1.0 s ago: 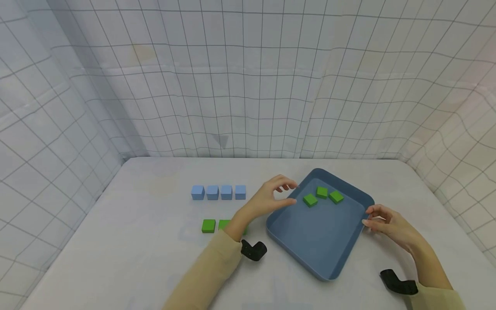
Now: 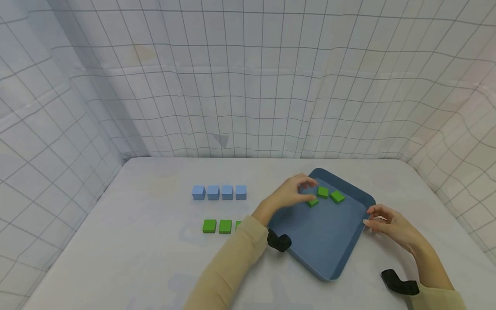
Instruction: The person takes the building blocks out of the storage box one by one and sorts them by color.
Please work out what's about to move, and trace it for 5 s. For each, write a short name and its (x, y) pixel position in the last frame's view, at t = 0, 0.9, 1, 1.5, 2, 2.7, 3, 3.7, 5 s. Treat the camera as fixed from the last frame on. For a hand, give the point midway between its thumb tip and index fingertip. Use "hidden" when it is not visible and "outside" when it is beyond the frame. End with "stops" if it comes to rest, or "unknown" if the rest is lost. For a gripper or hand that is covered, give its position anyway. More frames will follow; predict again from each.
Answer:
green block: (312, 202) (312, 202) (312, 202) (312, 202) (312, 199) (313, 200) (314, 200) (316, 194) (302, 190)
left hand: (308, 192) (307, 193) (306, 195) (307, 197) (306, 197) (304, 199) (305, 200) (308, 195) (292, 191)

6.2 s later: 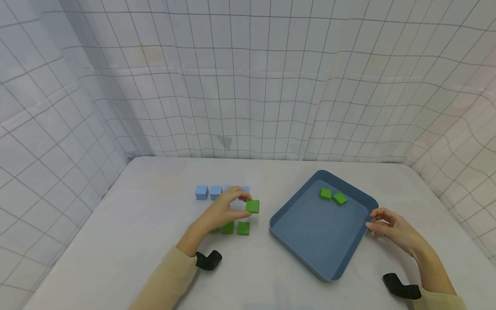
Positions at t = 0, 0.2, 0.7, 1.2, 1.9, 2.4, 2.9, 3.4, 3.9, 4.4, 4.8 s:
green block: (253, 207) (243, 208) (215, 209) (196, 214) (195, 225) stops
left hand: (244, 208) (234, 210) (208, 211) (187, 216) (185, 226) (187, 225) (196, 214) (229, 201) (266, 187) (292, 180) (307, 178)

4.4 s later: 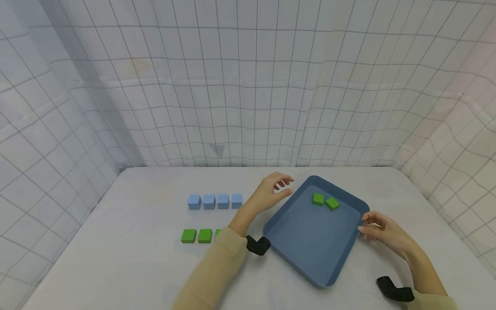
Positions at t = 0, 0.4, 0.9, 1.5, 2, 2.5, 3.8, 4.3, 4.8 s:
left hand: (285, 186) (300, 183) (311, 188) (313, 196) (312, 198) (313, 203) (315, 198) (316, 196) (310, 199)

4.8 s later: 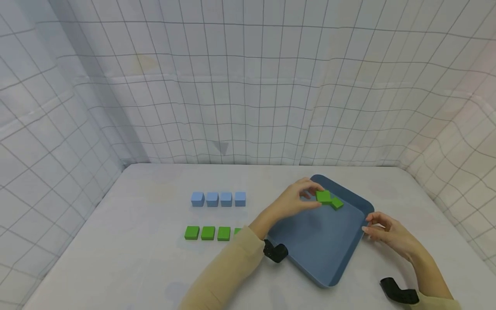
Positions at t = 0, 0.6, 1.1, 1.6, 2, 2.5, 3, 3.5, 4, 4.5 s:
green block: (323, 197) (288, 206) (250, 210) (214, 216) (189, 220) (175, 229) stops
left hand: (314, 198) (280, 207) (243, 211) (207, 218) (182, 221) (167, 228) (168, 232) (168, 232) (173, 218) (210, 202)

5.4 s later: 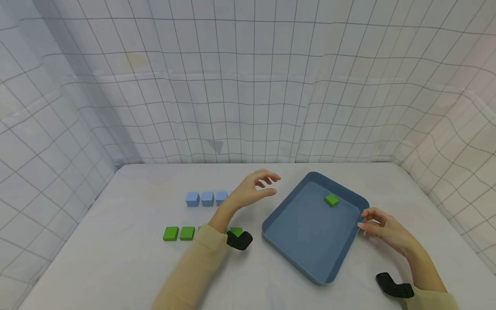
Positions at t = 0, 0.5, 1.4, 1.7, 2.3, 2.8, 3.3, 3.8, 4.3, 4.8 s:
left hand: (270, 185) (294, 185) (320, 193) (324, 196) (325, 199) (324, 202) (323, 204) (323, 205) (327, 203) (322, 199)

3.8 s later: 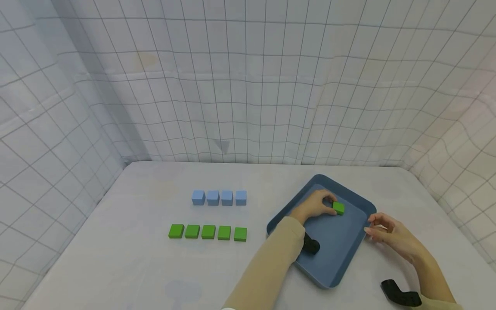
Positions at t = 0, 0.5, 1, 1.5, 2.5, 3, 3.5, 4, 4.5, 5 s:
green block: (339, 208) (343, 205) (337, 200) (325, 200) (264, 202) (228, 209) (188, 212) (164, 223) (157, 229) (158, 230)
left hand: (329, 207) (333, 205) (328, 202) (316, 200) (255, 203) (219, 210) (180, 212) (156, 223) (149, 228) (149, 229)

